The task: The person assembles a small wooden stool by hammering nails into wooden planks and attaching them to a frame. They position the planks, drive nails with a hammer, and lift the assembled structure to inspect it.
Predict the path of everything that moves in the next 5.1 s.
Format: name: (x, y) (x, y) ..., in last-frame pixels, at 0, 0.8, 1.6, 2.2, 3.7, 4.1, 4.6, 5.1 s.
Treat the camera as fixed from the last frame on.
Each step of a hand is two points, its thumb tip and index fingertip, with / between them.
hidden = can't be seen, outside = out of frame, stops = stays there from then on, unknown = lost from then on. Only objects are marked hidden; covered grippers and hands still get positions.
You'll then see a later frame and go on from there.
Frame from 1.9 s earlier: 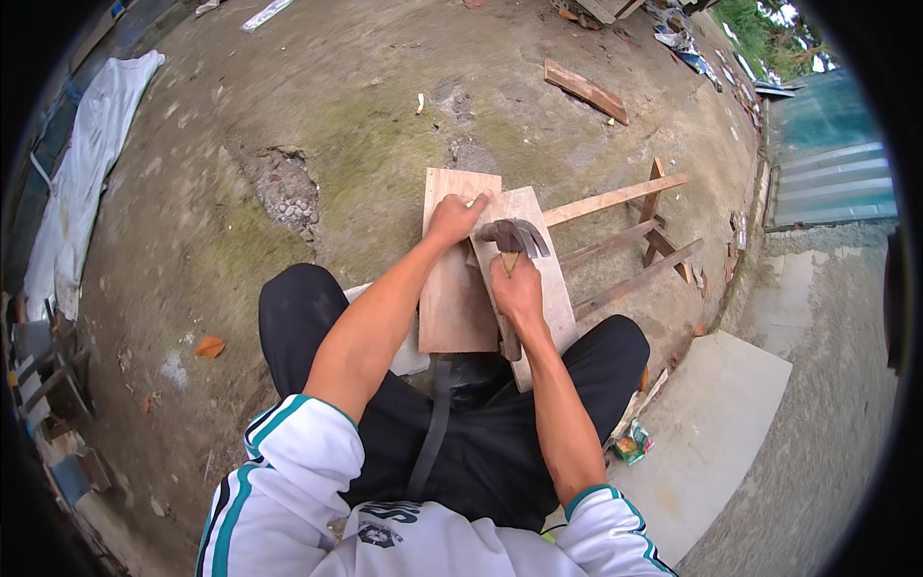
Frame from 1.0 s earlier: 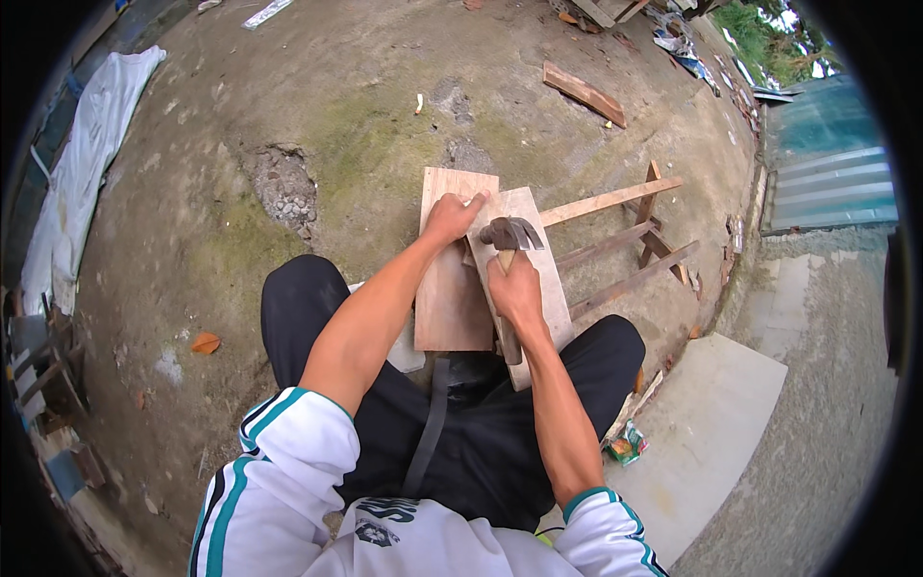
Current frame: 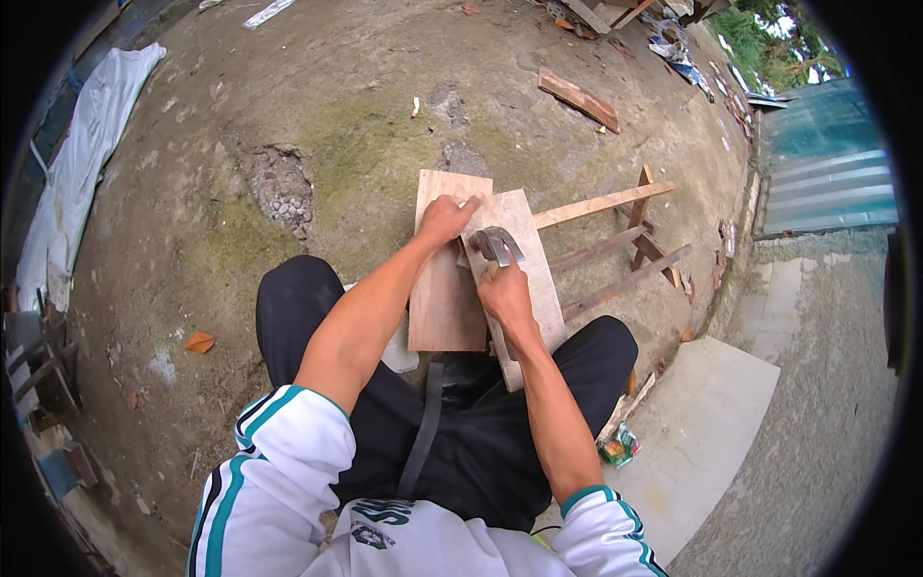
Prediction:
claw hammer: (498, 271) (503, 264) (491, 258) (490, 252) (551, 267) (581, 282) (585, 308) (577, 324)
left hand: (483, 199)/(459, 223) (476, 197)/(451, 223) (468, 196)/(447, 217) (471, 196)/(451, 219) (471, 230)/(459, 215) (453, 254)/(442, 227) (427, 368)/(425, 357) (437, 370)/(441, 361)
right hand: (488, 269)/(497, 261) (493, 265)/(499, 248) (491, 260)/(494, 247) (491, 269)/(494, 253) (531, 270)/(549, 272) (560, 286)/(578, 283) (569, 317)/(579, 313) (563, 333)/(575, 328)

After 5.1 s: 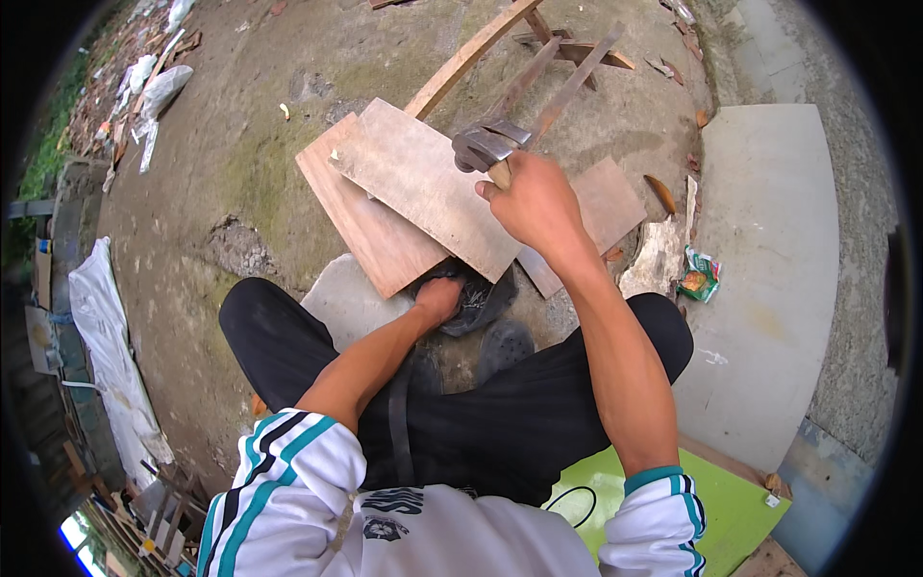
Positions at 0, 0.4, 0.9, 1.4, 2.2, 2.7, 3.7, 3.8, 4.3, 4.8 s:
claw hammer: (499, 167) (517, 176) (526, 180) (527, 165) (499, 180) (516, 175) (461, 112) (446, 110) stops
wooden stool frame with plank top: (436, 188) (436, 188) (436, 188) (436, 188) (445, 191) (445, 193) (452, 186) (452, 184) (463, 185) (466, 187)
left hand: (456, 299)/(457, 288) (459, 294)/(459, 277) (472, 298)/(465, 287) (456, 308)/(457, 302) (400, 112)/(399, 108) (400, 112)/(398, 110) (398, 120)/(397, 117) (399, 120)/(399, 115) stops
right hand: (483, 187)/(505, 173) (501, 194)/(520, 178) (515, 197)/(525, 172) (516, 183)/(529, 163) (492, 196)/(499, 176) (501, 185)/(510, 167) (427, 113)/(452, 118) (414, 115)/(438, 120) (415, 111)/(433, 106) (410, 111)/(418, 91)

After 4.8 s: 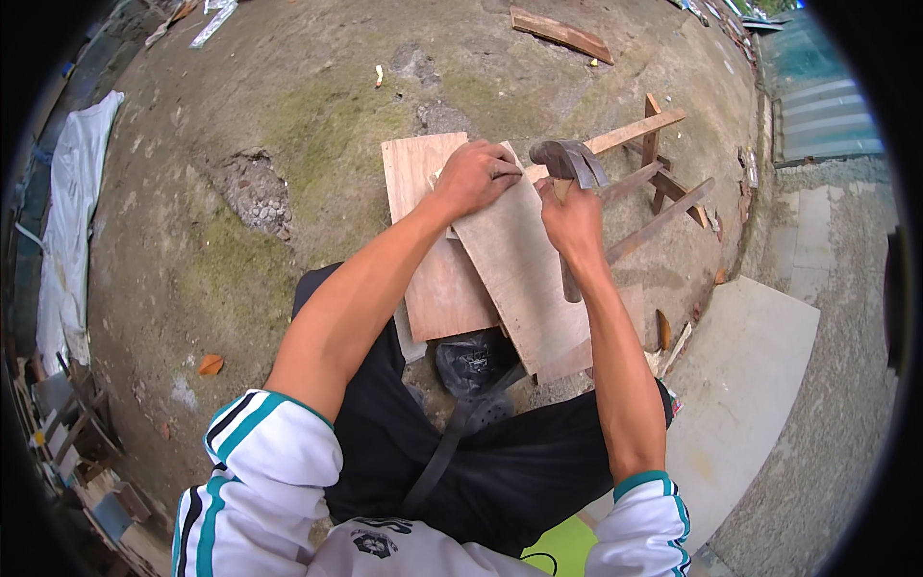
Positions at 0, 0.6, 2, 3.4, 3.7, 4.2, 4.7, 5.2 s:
claw hammer: (565, 196) (621, 256) (594, 266) (670, 314) (621, 346) (606, 342) stops
wooden stool frame with plank top: (525, 263) (523, 258) (526, 262) (519, 310) stops
reddish plywood plank: hidden hidden (445, 212) (418, 209) (418, 211) (422, 215) (420, 212) (409, 211)
left hand: (515, 178)/(519, 174) (509, 168)/(511, 155) (452, 206)/(414, 178) (425, 201)/(386, 148) (430, 197)/(410, 135) (441, 206)/(416, 176) (432, 170)/(394, 141) (415, 166)/(373, 161)
right hand: (540, 183)/(553, 165) (602, 244)/(616, 234) (565, 241)/(567, 246) (658, 288)/(660, 304) (601, 335)/(606, 347) (594, 346)/(599, 345) (668, 265)/(670, 269) (543, 193)/(547, 207)

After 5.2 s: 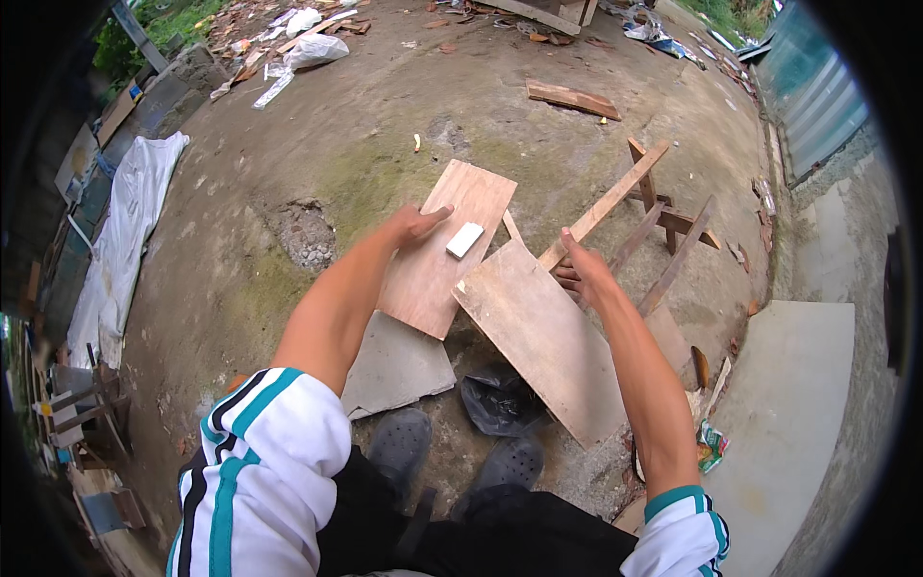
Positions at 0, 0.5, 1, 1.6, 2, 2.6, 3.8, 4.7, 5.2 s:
wooden stool frame with plank top: (544, 338) (575, 341) (592, 325) (599, 260) (593, 261) (585, 266) (587, 284) (600, 281) (591, 294)
reddish plywood plank: (446, 248) (456, 251) (455, 250) (472, 257) (471, 259) (491, 281) (497, 284) (498, 275) (493, 268)
small white block: (464, 239) (477, 241) (476, 240) (504, 256) (508, 258) (517, 266) (519, 265) (522, 260) (516, 264)
left hand: (452, 212)/(416, 213) (459, 224)/(449, 230) (457, 224)/(450, 236) (488, 229)/(478, 236) (486, 229)/(475, 242) (485, 253)/(478, 266) (485, 269)/(475, 280) (490, 256)/(471, 265) (499, 239)/(474, 246)
right hand: (565, 231)/(573, 251) (593, 241)/(621, 242) (584, 221)/(595, 221) (533, 211)/(545, 173) (524, 206)/(537, 174) (519, 217)/(529, 180) (532, 220)/(551, 206) (636, 281)/(626, 279) (627, 299)/(619, 291)

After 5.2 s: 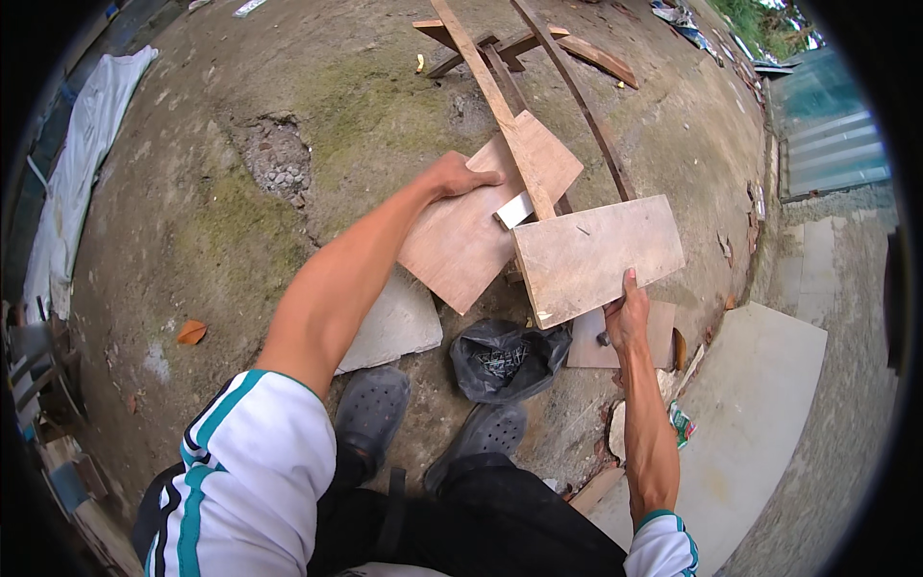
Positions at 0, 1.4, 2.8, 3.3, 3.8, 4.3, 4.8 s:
wooden stool frame with plank top: (600, 258) (591, 258) (588, 258) (581, 259) (579, 240) (581, 242) (589, 245)
small white block: (515, 211) (499, 203) (525, 201) (504, 205) (496, 198) (495, 198) (494, 207)
small metal nail: (583, 229) hidden (590, 231) (568, 206) (568, 206) (568, 206) hidden
left hand: (503, 181)/(466, 184) (498, 221)/(493, 195) (505, 210)/(496, 214) (495, 198)/(494, 189) (487, 204)/(494, 189) (507, 197)/(497, 183) (507, 217)/(497, 199)
right hand: (633, 269)/(621, 258) (565, 189)/(586, 222) (568, 234)/(573, 230) (554, 325)/(557, 270) (556, 300)/(557, 247) (544, 309)/(553, 242) (562, 248)/(563, 224)

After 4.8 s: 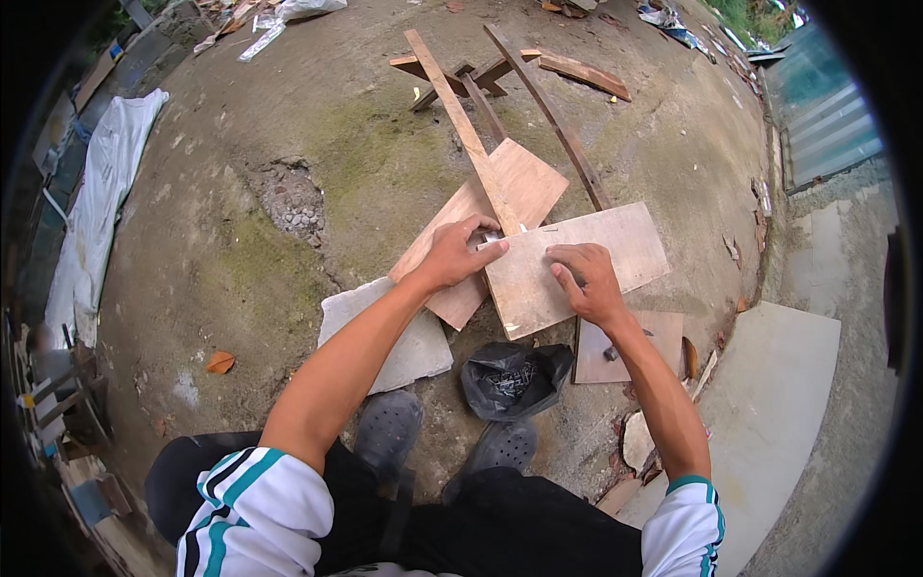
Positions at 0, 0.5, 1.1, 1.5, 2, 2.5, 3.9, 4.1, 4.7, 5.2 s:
claw hammer: (622, 358) (622, 358) (622, 358) (622, 358) (622, 358) (622, 358) (654, 336) (637, 297) (571, 259) (571, 263)
small metal nail: hidden hidden (515, 244) (512, 233) (526, 247) (537, 252) (534, 257) (534, 256) (521, 251) (524, 252)
left hand: (503, 248)/(493, 231) (505, 246)/(495, 231) (502, 243)/(495, 228) (501, 242)/(493, 225) (517, 248)/(518, 235) (511, 243)/(511, 236) (515, 245)/(516, 239) stops
right hand: (555, 273)/(555, 249) (556, 228)/(561, 224) (539, 242)/(536, 233) (532, 242)/(532, 227) (529, 244)/(526, 232) (630, 239)/(629, 231) (644, 327)/(644, 327) (617, 296)/(623, 286) (554, 260)/(573, 239) (555, 265)/(573, 245)

